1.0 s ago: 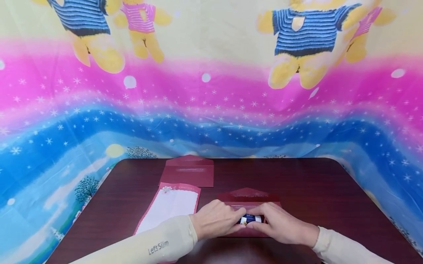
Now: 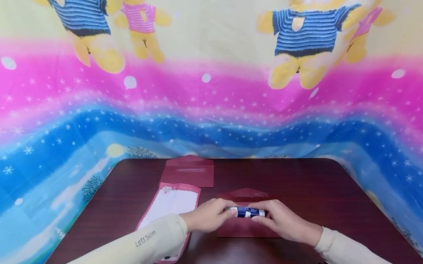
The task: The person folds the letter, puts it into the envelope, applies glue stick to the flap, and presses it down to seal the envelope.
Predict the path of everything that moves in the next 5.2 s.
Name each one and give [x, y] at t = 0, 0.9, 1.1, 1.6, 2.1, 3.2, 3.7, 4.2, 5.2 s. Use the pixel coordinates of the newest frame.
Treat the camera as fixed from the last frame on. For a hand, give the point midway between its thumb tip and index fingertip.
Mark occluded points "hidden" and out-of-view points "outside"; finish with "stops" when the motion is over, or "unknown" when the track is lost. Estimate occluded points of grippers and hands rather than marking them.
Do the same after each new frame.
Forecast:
blue and white glue stick: [249, 213] [258, 205] [258, 206] [257, 206] [255, 203] [238, 193] [238, 193] [237, 193] [243, 196]
translucent glue stick cap: [233, 212] [210, 202] [209, 204] [209, 210] hidden hidden hidden hidden hidden
left hand: [241, 213] [213, 205] [211, 207] [210, 213] [219, 203] [241, 192] [240, 193] [240, 191] [246, 196]
right hand: [248, 215] [259, 209] [260, 210] [259, 210] [258, 206] [252, 201] [251, 200] [250, 200] [250, 192]

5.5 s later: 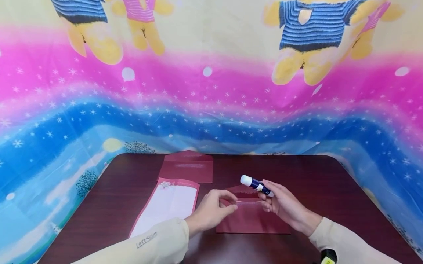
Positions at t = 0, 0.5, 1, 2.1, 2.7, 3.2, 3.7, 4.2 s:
blue and white glue stick: [257, 186] [259, 187] [256, 188] [236, 196] [234, 197] [243, 197] [254, 198] [265, 198]
left hand: [241, 205] [233, 218] [230, 223] [228, 228] stops
right hand: [261, 184] [263, 185] [259, 187] [234, 198] [233, 200] [241, 200] [252, 200] [263, 201]

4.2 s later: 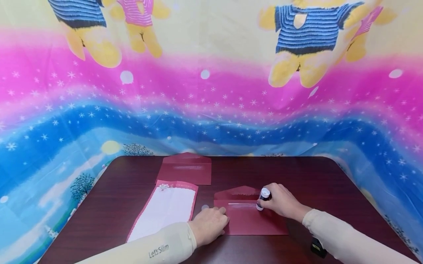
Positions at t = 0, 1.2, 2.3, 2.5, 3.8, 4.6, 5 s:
blue and white glue stick: [262, 199] [254, 195] [240, 199] [243, 198] [271, 199] [274, 191] [265, 193]
left hand: [227, 229] [227, 229] [227, 229] [228, 229] [228, 230] [230, 230] [235, 225]
right hand: [261, 202] [252, 197] [238, 202] [242, 202] [268, 203] [275, 190] [267, 190]

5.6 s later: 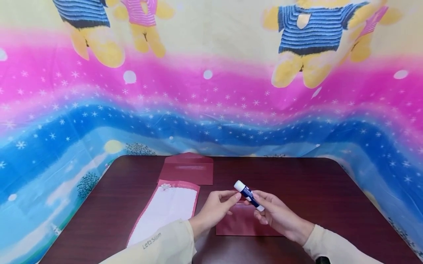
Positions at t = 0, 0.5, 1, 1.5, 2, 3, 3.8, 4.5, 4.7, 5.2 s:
blue and white glue stick: [249, 196] [242, 194] [238, 194] [236, 194] [235, 195] [243, 195] [240, 199] [243, 201] [243, 203] [240, 211]
translucent glue stick cap: hidden hidden hidden hidden hidden hidden [218, 195] [223, 196] [223, 200] [225, 209]
left hand: [243, 195] [243, 192] [240, 190] [238, 191] [237, 191] [215, 210] [224, 197] [228, 198] [229, 201] [229, 212]
right hand: [252, 195] [249, 202] [248, 206] [247, 207] [245, 208] [250, 203] [246, 207] [249, 205] [249, 205] [247, 212]

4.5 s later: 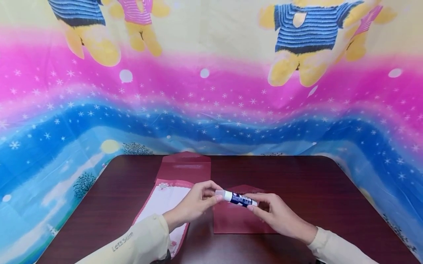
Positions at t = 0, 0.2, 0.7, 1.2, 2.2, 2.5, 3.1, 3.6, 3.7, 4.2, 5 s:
blue and white glue stick: [241, 199] [240, 201] [238, 209] [237, 207] [234, 210] [237, 213] [246, 208] [258, 201] [261, 201] [276, 196] [295, 194]
translucent glue stick cap: [220, 194] [221, 198] [222, 208] [221, 207] [220, 210] [225, 211] [235, 203] [249, 195] [252, 193] [268, 185] [288, 183]
left hand: [226, 197] [226, 200] [227, 211] [226, 209] [226, 213] [230, 213] [232, 207] [233, 210] [233, 210] [233, 216] [234, 219]
right hand: [246, 203] [246, 203] [244, 210] [242, 208] [239, 213] [237, 215] [247, 211] [259, 207] [262, 206] [277, 199] [297, 198]

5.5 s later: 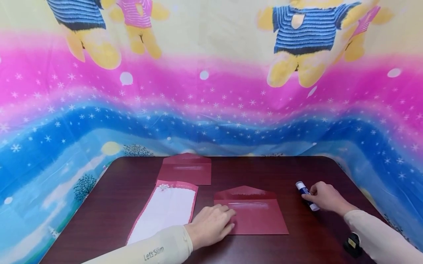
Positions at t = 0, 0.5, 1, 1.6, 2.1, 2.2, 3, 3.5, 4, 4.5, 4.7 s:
blue and white glue stick: [307, 196] [311, 196] [311, 198] [311, 198] [311, 198] [311, 198] [311, 198] [312, 198] [310, 199] [318, 197] [322, 196]
translucent glue stick cap: [300, 186] [304, 186] [304, 187] [304, 188] [303, 187] [303, 188] [304, 188] [304, 188] [302, 188] [312, 187] [315, 186]
right hand: [310, 201] [314, 201] [314, 202] [314, 201] [314, 201] [315, 201] [314, 200] [313, 200] [312, 199] [321, 198] [325, 198]

